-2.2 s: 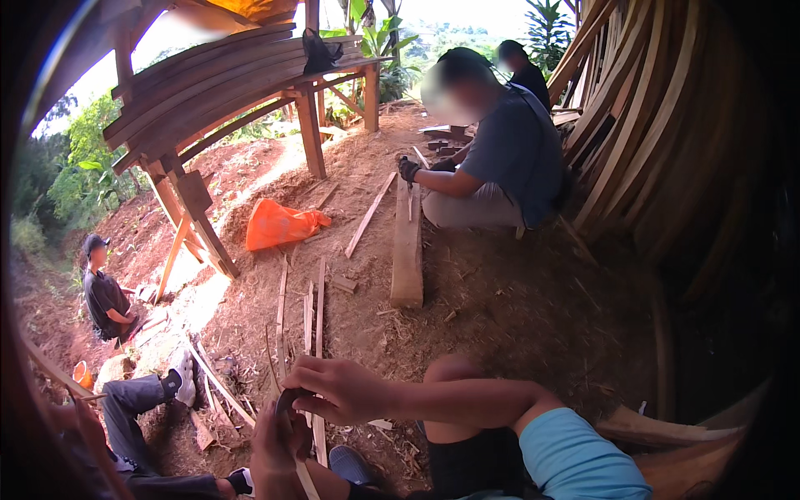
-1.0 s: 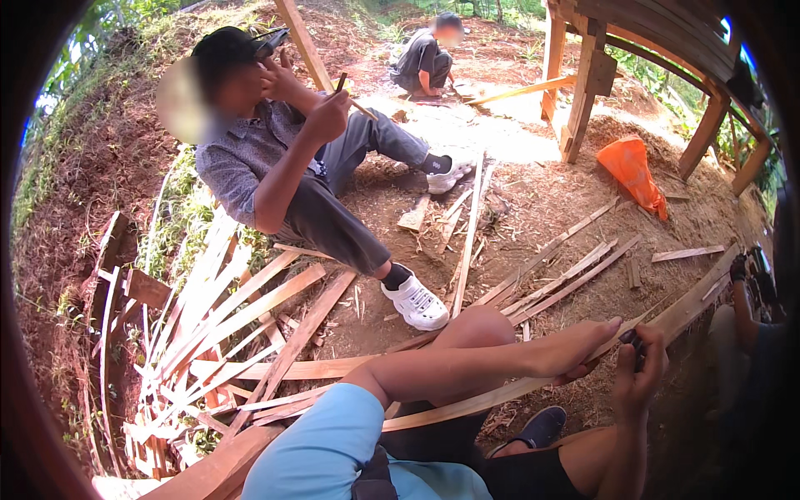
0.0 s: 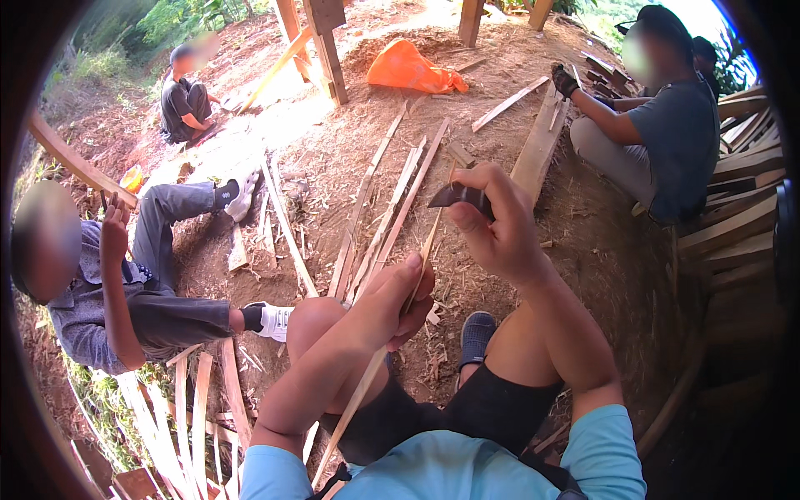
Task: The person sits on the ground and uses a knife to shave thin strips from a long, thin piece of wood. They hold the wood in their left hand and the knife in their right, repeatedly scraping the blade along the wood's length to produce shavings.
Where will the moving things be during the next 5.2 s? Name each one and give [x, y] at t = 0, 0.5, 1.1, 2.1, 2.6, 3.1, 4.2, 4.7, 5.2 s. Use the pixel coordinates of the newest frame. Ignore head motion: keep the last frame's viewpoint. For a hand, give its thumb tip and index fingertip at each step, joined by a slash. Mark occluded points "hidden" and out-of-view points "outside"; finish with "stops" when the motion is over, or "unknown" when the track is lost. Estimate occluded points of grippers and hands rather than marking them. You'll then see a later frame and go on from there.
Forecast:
long thin pointed wood strip: [381, 351] [370, 352] [329, 345] [350, 333] [357, 351] [348, 356] [351, 361] [354, 358] [357, 362]
wooden-handled knife: [462, 196] [452, 224] [432, 253] [403, 230] [426, 219] [410, 254] [424, 233] [427, 228] [494, 186]
left hand: [407, 247]/[417, 294] [390, 251]/[427, 301] [330, 248]/[378, 275] [375, 244]/[389, 243] [392, 257]/[410, 248] [383, 268]/[394, 270] [388, 267]/[395, 289] [389, 264]/[400, 290] [400, 278]/[406, 304]
right hand: [447, 213]/[455, 188] [439, 243]/[446, 211] [415, 269]/[420, 232] [395, 246]/[399, 220] [404, 242]/[414, 212] [397, 272]/[401, 243] [403, 253]/[416, 220] [406, 249]/[420, 218] [478, 198]/[491, 175]

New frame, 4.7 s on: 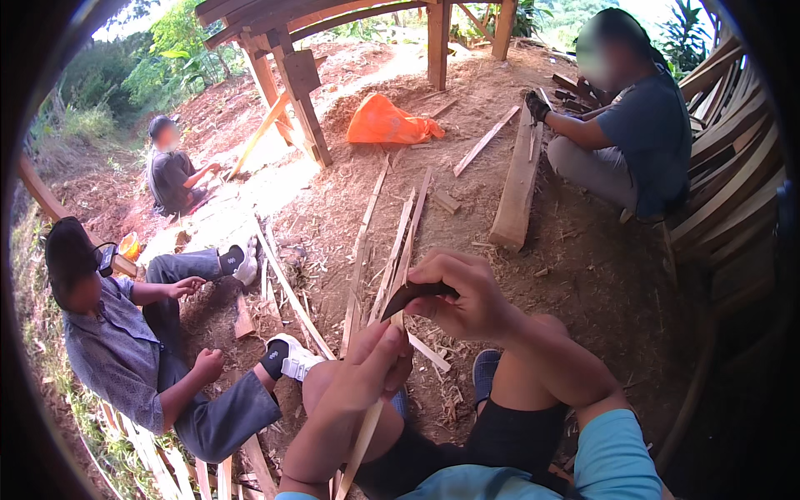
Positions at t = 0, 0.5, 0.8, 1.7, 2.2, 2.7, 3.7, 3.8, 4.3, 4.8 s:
long thin pointed wood strip: [374, 411] [377, 414] [385, 412] [378, 400] [374, 408] [376, 392] [380, 410] [379, 411] [379, 417] [378, 425]
wooden-handled knife: [421, 290] [475, 244] [450, 275] [436, 271] [458, 233] [423, 302] [419, 320] [421, 319] [426, 321] [414, 323]
left hand: [392, 326]/[405, 347] [404, 337]/[413, 358] [408, 329]/[419, 350] [383, 334]/[412, 323] [386, 330]/[403, 324] [395, 332]/[385, 335] [393, 338]/[394, 334] [394, 340]/[395, 332] [393, 343]/[391, 334] [392, 345]/[390, 342]
right hand: [405, 311]/[414, 282] [462, 257]/[471, 233] [430, 296]/[437, 269] [424, 284]/[428, 258] [442, 238]/[450, 230] [407, 322]/[412, 295] [409, 343]/[412, 311] [411, 343]/[414, 311] [415, 343]/[417, 312] [405, 344]/[407, 314]

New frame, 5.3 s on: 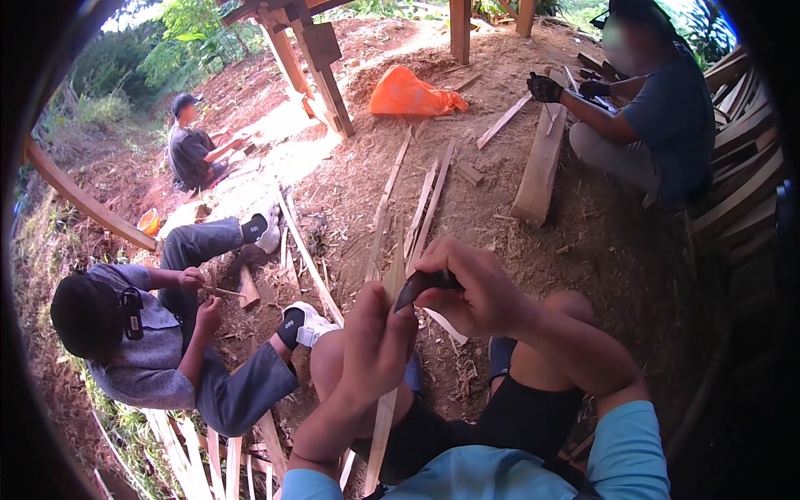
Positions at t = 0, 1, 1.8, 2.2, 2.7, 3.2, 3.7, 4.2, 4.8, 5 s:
long thin pointed wood strip: [388, 397] [390, 401] [393, 391] [391, 389] [399, 391] [396, 381] [397, 381] [394, 381] [399, 381] [402, 375]
wooden-handled knife: [429, 280] [414, 283] [414, 280] [433, 268] [469, 226] [441, 268] [448, 243] [479, 236] [462, 246] [463, 241]
left hand: [405, 308]/[403, 306] [416, 291]/[401, 302] [422, 286]/[408, 303] [422, 284]/[409, 299] [440, 297]/[434, 304] [406, 280]/[420, 288] [416, 285]/[426, 304] [420, 292]/[443, 310] [422, 301]/[464, 319] [426, 295]/[463, 316]
right hand: [417, 303]/[425, 270] [425, 294]/[406, 260] [433, 286]/[416, 254] [432, 275]/[429, 250] [462, 226]/[468, 209] [434, 284]/[434, 258] [441, 251]/[446, 232] [466, 230]/[458, 205] [460, 259]/[442, 224] [461, 254]/[446, 223]

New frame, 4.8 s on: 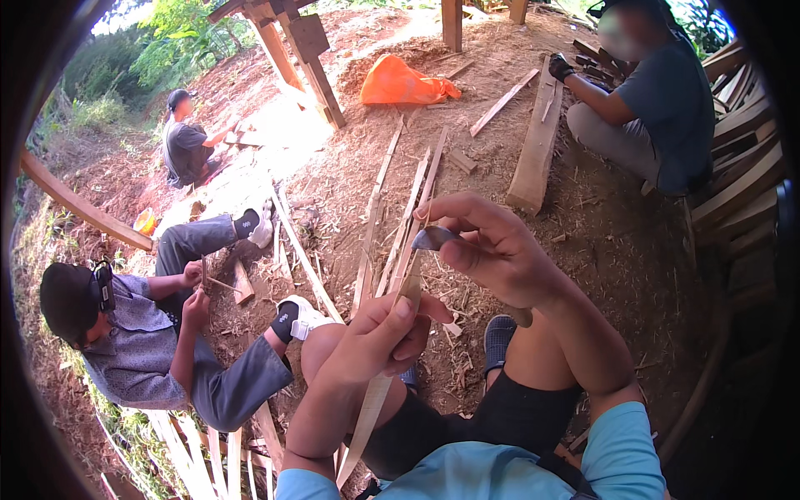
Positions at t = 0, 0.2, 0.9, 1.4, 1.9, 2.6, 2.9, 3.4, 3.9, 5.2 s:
long thin pointed wood strip: [380, 381] [383, 375] [389, 375] [395, 370] [389, 370] [386, 397] [396, 410] [386, 384] [387, 395] [383, 376]
wooden-handled knife: [444, 240] [445, 234] [445, 244] [480, 236] [440, 223] [422, 238] [515, 200] [438, 247] [504, 185] [440, 225]
left hand: [403, 298]/[449, 316] [407, 292]/[448, 313] [388, 285]/[450, 317] [444, 270]/[473, 290] [398, 267]/[438, 291] [413, 281]/[401, 295] [441, 289]/[425, 305] [420, 284]/[419, 288] [437, 300]/[434, 306] [389, 271]/[405, 278]
right hand: [441, 253]/[423, 217] [443, 248]/[426, 216] [445, 257]/[420, 215] [470, 240]/[462, 206] [436, 237]/[443, 216] [421, 250]/[426, 234] [498, 143]/[502, 144] [432, 261]/[435, 237] [483, 139]/[489, 137] [433, 236]/[444, 219]

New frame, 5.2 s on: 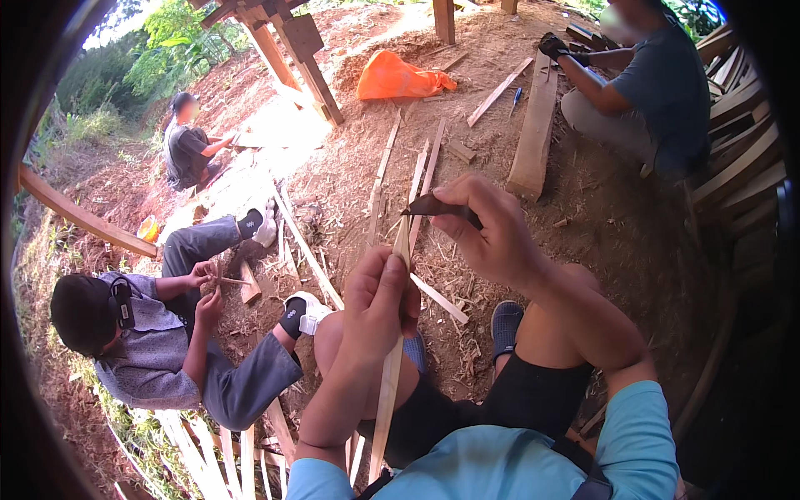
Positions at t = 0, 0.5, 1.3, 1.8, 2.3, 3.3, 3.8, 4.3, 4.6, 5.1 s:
long thin pointed wood strip: [392, 359] [387, 360] [394, 359] [394, 359] [394, 342] [390, 348] [397, 357] [391, 354] [397, 350] [404, 350]
wooden-handled knife: [442, 207] [422, 244] [430, 253] [496, 211] [511, 245] [424, 252] [431, 243] [415, 267] [410, 260] [415, 257]
left hand: [394, 255]/[411, 261] [387, 255]/[405, 256] [396, 255]/[411, 262] [401, 250]/[417, 264] [396, 257]/[423, 247] [395, 255]/[407, 246] [403, 262]/[415, 255] [385, 258]/[402, 249] [384, 254]/[401, 247] [397, 253]/[412, 252]
right hand: [436, 218]/[446, 201] [418, 255]/[422, 237] [429, 267]/[430, 243] [476, 168]/[479, 153] [505, 165]/[488, 160] [417, 265]/[426, 245] [422, 263]/[429, 244] [414, 277]/[424, 258] [413, 272]/[423, 253] [417, 269]/[426, 251]

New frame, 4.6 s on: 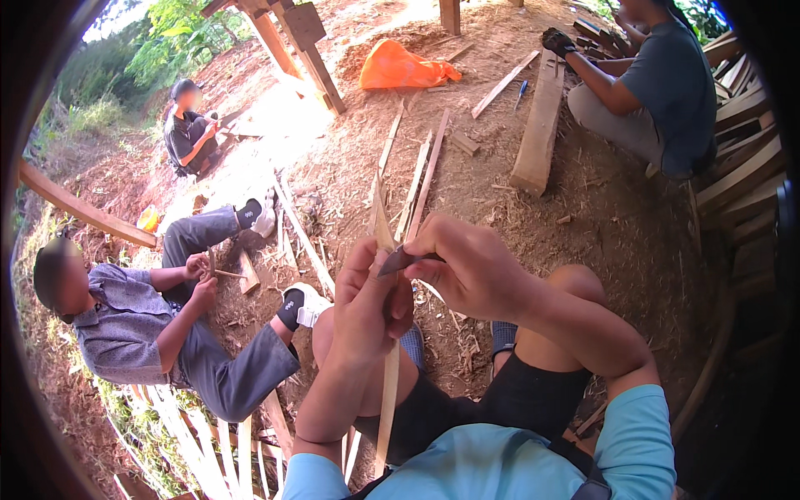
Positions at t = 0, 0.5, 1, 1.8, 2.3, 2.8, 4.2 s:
long thin pointed wood strip: [392, 351] [399, 351] [409, 355] [411, 360] [378, 326] [382, 325] [405, 355]
wooden-handled knife: [408, 259] [413, 256] [429, 256] [508, 158] [454, 231] [425, 246] [440, 239]
left hand: [380, 251]/[398, 244] [394, 251]/[410, 249] [412, 258]/[432, 244] [427, 265]/[438, 272] [361, 243]/[400, 238] [380, 249]/[392, 248] [404, 246]/[408, 245]
right hand: [410, 271]/[421, 251] [415, 269]/[424, 249] [429, 261]/[438, 238] [494, 161]/[503, 149] [445, 244]/[442, 205] [419, 258]/[419, 233] [430, 255]/[431, 232]

